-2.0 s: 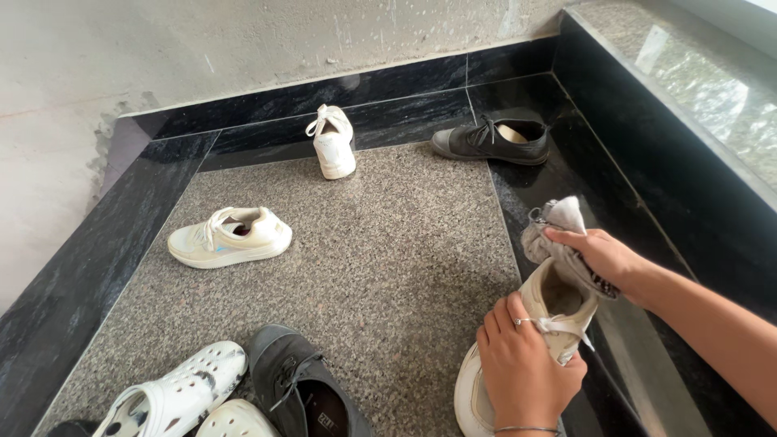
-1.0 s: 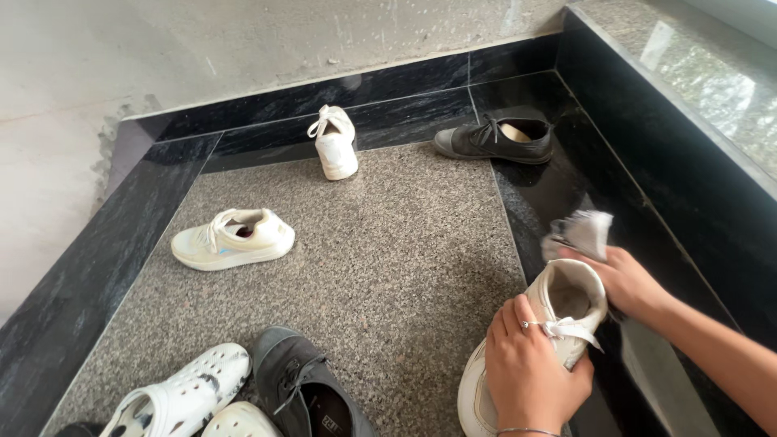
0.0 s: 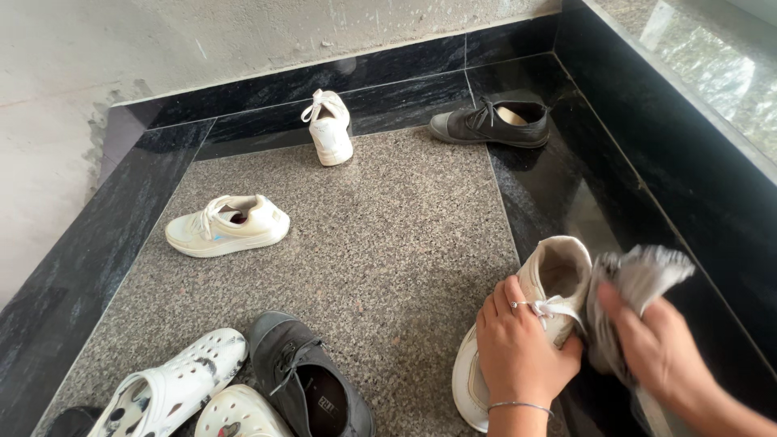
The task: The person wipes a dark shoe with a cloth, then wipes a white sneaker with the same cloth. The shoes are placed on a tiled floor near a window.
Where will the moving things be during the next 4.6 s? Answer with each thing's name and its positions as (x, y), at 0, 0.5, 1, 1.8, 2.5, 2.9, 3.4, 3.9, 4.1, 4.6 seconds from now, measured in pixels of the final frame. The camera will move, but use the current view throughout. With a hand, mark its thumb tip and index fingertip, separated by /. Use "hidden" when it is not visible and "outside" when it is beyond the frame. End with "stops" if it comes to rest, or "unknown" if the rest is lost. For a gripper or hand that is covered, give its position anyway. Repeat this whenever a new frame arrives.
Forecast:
white chunky running sneaker: (529, 325) (527, 329) (527, 332) (527, 335) (514, 314) (355, 262) (274, 331) (277, 347) (278, 345) (238, 327)
grey-white patterned cloth: (631, 291) (626, 291) (560, 276) (543, 273) (602, 316) (573, 261) (452, 300) (369, 322) (366, 306) (431, 260)
left hand: (570, 333)/(513, 283) (571, 334)/(510, 280) (574, 332)/(513, 281) (570, 330)/(516, 291) (556, 323)/(499, 282) (375, 257)/(315, 216) (264, 347)/(191, 331) (268, 337)/(189, 309) (268, 329)/(198, 303) (288, 308)/(251, 271)
right hand: (609, 290)/(598, 293) (600, 286)/(596, 310) (598, 284)/(561, 249) (573, 276)/(540, 241) (591, 310)/(585, 310) (557, 264)/(554, 262) (448, 324)/(447, 302) (371, 340)/(368, 313) (369, 321)/(370, 297) (450, 271)/(428, 244)

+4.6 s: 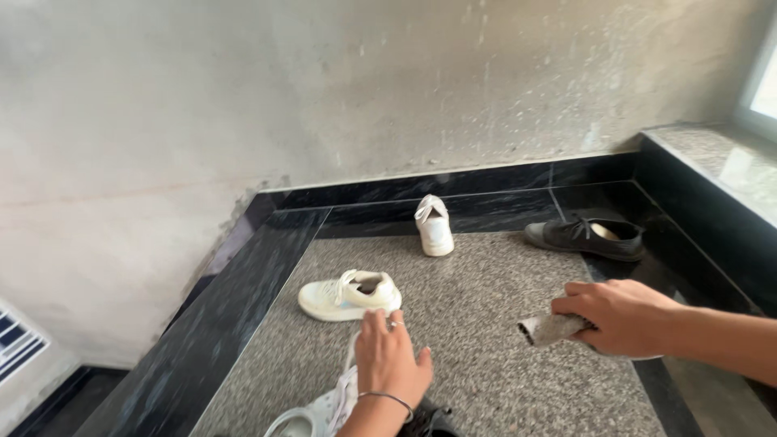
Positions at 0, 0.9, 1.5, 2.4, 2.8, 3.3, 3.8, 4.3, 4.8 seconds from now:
cream low-top sneaker: (350, 297) (350, 297) (372, 288) (600, 296) (581, 305) (581, 315) (605, 309) (613, 331) (616, 333)
grey-white patterned cloth: (556, 329) (572, 306) (592, 312) (636, 303) (584, 346) (580, 287) (594, 333) (606, 298) (618, 299)
left hand: (425, 353)/(396, 316) (421, 305)/(393, 273) (404, 312)/(384, 314) (585, 322)/(587, 323) (564, 364)/(562, 357) (570, 342)/(561, 352) (571, 327)/(564, 340) (573, 332)/(575, 364) (576, 337)/(578, 368)
right hand: (577, 341)/(550, 315) (584, 320)/(567, 298) (605, 323)/(578, 299) (634, 295)/(624, 285) (582, 381)/(558, 349) (598, 305)/(575, 271) (616, 364)/(586, 315) (614, 326)/(613, 303) (633, 324)/(630, 293)

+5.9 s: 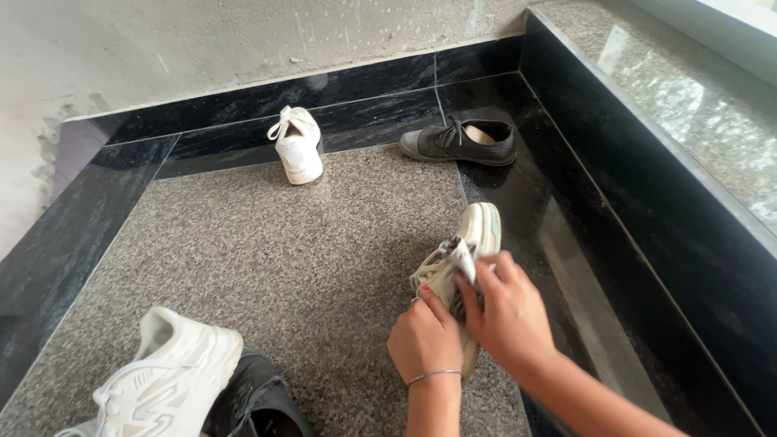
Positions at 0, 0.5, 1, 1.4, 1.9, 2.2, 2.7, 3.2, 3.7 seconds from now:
cream low-top sneaker: (459, 285) (470, 284) (470, 295) (467, 297) (468, 294) (464, 288) (461, 296) (466, 296) (481, 291)
grey-white patterned cloth: (461, 262) (449, 289) (483, 252) (477, 244) (470, 269) (449, 282) (478, 241) (484, 234) (473, 284)
left hand: (429, 290)/(437, 321) (430, 285)/(437, 319) (439, 291)/(445, 325) (439, 293)/(444, 326) (436, 293)/(443, 327) (427, 290)/(434, 324) (431, 292)/(438, 324) (438, 293)/(443, 324) (446, 296)/(451, 328)
right hand: (461, 283)/(469, 271) (473, 319)/(456, 275) (480, 281)/(492, 277) (494, 275)/(490, 246) (475, 299)/(482, 285) (476, 317)/(455, 268) (484, 267)/(490, 248) (499, 261)/(495, 235) (483, 314)/(480, 281)

